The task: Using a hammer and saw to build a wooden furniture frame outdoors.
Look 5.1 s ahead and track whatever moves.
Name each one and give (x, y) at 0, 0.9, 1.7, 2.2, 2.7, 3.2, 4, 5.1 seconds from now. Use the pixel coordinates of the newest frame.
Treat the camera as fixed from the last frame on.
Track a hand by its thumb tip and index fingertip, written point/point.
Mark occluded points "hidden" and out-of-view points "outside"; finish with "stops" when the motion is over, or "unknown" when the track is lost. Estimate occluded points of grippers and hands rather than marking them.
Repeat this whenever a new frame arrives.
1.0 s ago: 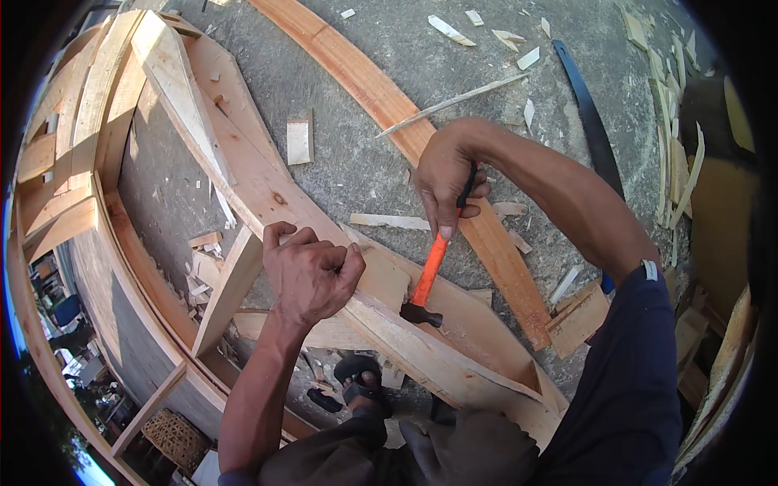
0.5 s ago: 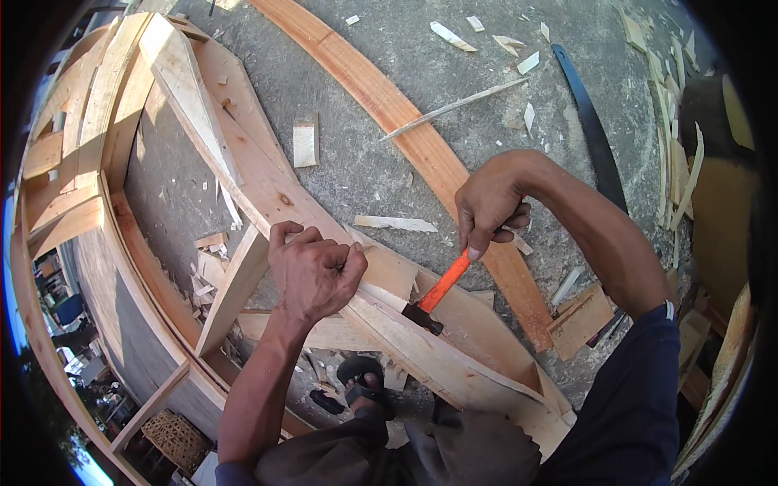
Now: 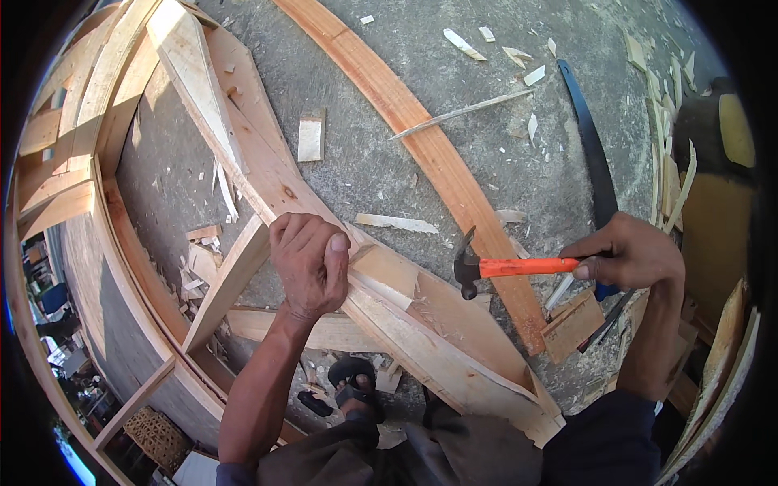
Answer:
claw hammer with orange handle: (525, 266) (420, 274) (371, 176) (376, 162) (380, 191) (393, 221) (400, 248) (432, 266)
left hand: (341, 231)/(340, 243) (321, 235)/(317, 226) (317, 241)/(301, 228) (319, 240)/(303, 227) (319, 243)/(303, 230) (318, 243)/(302, 231) (315, 251)/(298, 237) (349, 263)/(340, 287)
right hand: (567, 268)/(553, 254) (456, 307)/(450, 285) (428, 180)/(424, 172) (435, 187)/(432, 178) (436, 195)/(431, 185) (446, 212)/(437, 197) (456, 240)/(453, 224) (454, 309)/(454, 292)

